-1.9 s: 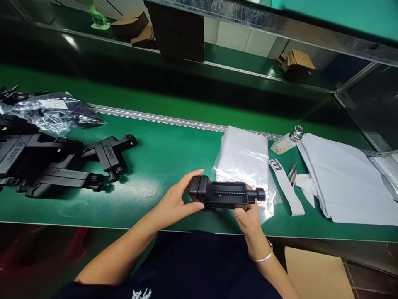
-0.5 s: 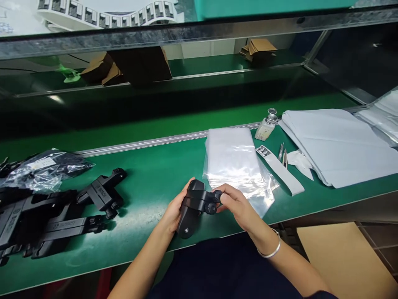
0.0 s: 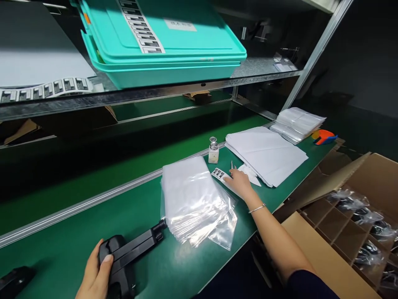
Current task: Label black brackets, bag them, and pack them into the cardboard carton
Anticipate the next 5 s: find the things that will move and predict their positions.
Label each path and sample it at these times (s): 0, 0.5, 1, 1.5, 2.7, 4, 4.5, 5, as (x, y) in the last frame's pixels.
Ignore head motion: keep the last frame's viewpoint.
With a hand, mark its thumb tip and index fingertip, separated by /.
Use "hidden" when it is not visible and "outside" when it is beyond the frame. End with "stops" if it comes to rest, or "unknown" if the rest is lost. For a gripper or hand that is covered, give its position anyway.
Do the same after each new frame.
black plastic bracket: (127, 256) (129, 256) (129, 256) (129, 256) (103, 279) (93, 289) (92, 286) (97, 281)
white label backing strip: (229, 182) (208, 213) (212, 228) (218, 216) (238, 193) stops
small black-and-white label: hidden (199, 195) (208, 221) (243, 176) (141, 258) (140, 259) (139, 259) (143, 254)
left hand: (110, 247)/(102, 235) (191, 227)/(186, 208) (207, 223)/(208, 221) (213, 222)/(208, 200) (127, 262)/(129, 244) (127, 264)/(129, 244) (133, 279)/(142, 261) (137, 279)/(145, 258)
right hand: (227, 177)/(227, 172) (212, 207)/(213, 207) (216, 219)/(214, 221) (223, 209)/(238, 180) (143, 245)/(148, 249) (141, 248)/(148, 250) (142, 248)/(147, 251) (149, 228)/(153, 230)

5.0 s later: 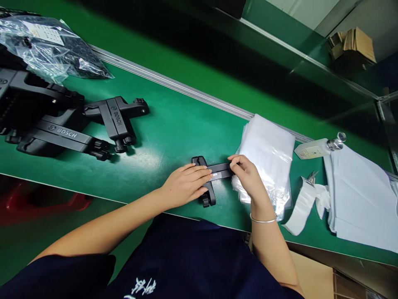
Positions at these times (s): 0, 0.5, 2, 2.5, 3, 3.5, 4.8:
black plastic bracket: (210, 175) (213, 176) hidden (310, 233) (239, 223) (232, 191) (228, 189)
clear plastic bag: hidden hidden (271, 166) (230, 146) (208, 155) (197, 162) (219, 178)
small black-and-white label: (216, 175) hidden hidden (286, 228) (224, 204) hidden hidden
left hand: (206, 187)/(214, 178) (207, 193)/(222, 179) (256, 169)/(253, 171) (219, 161)/(214, 167) (201, 181)/(205, 182) (214, 199)/(224, 196) (263, 240)/(255, 235)

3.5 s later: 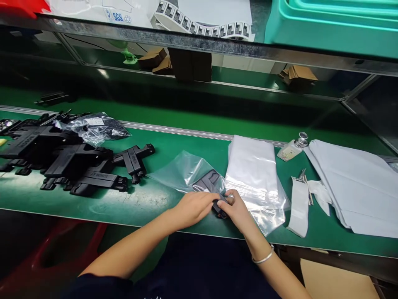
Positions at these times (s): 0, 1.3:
black plastic bracket: (211, 188) (204, 184)
clear plastic bag: (190, 177) (207, 186)
left hand: (207, 204)/(215, 201) (251, 230)/(248, 231)
right hand: (219, 199)/(227, 195) (212, 188)/(214, 180)

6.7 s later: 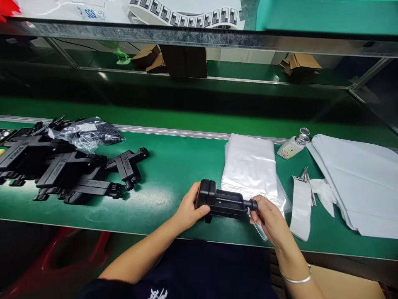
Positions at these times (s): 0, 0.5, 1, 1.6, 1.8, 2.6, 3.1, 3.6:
black plastic bracket: (223, 203) (222, 204) (224, 204) (228, 207) (218, 207) (217, 203) (216, 197) (217, 195)
left hand: (210, 207)/(209, 187) (209, 207)/(209, 188) (209, 215)/(211, 191) (213, 218)/(215, 196) (202, 207)/(205, 187) (206, 208)/(201, 187) (197, 182)/(205, 178) (198, 174)/(207, 178)
right hand: (259, 198)/(250, 208) (255, 207)/(250, 204) (257, 213)/(257, 205) (257, 211)/(257, 202) (255, 220)/(252, 211) (250, 205)/(244, 200) (241, 200)/(238, 202) (241, 202)/(239, 199)

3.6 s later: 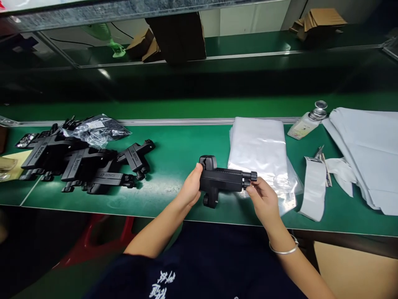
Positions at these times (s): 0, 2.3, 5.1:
left hand: (201, 161)/(212, 165) (205, 166)/(211, 162) (200, 169)/(206, 164)
right hand: (247, 185)/(245, 183) (251, 172)/(249, 169) (246, 174)/(245, 168)

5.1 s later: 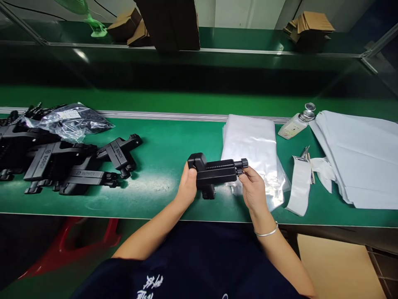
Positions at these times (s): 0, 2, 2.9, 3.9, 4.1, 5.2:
black plastic bracket: (213, 173) (227, 184) (217, 187) (205, 175) (203, 173) (203, 173)
white label backing strip: (300, 186) (300, 186) (300, 186) (298, 189) (271, 189) (291, 189)
small black-and-white label: hidden hidden hidden hidden (279, 166) outside
left hand: (192, 168)/(198, 162) (217, 190)/(216, 160) (205, 174)/(210, 181) unknown
right hand: (239, 173)/(238, 167) (248, 185)/(234, 173) (232, 194)/(237, 182) (306, 172)/(303, 162) (285, 191)/(281, 176) (318, 185)/(374, 172)

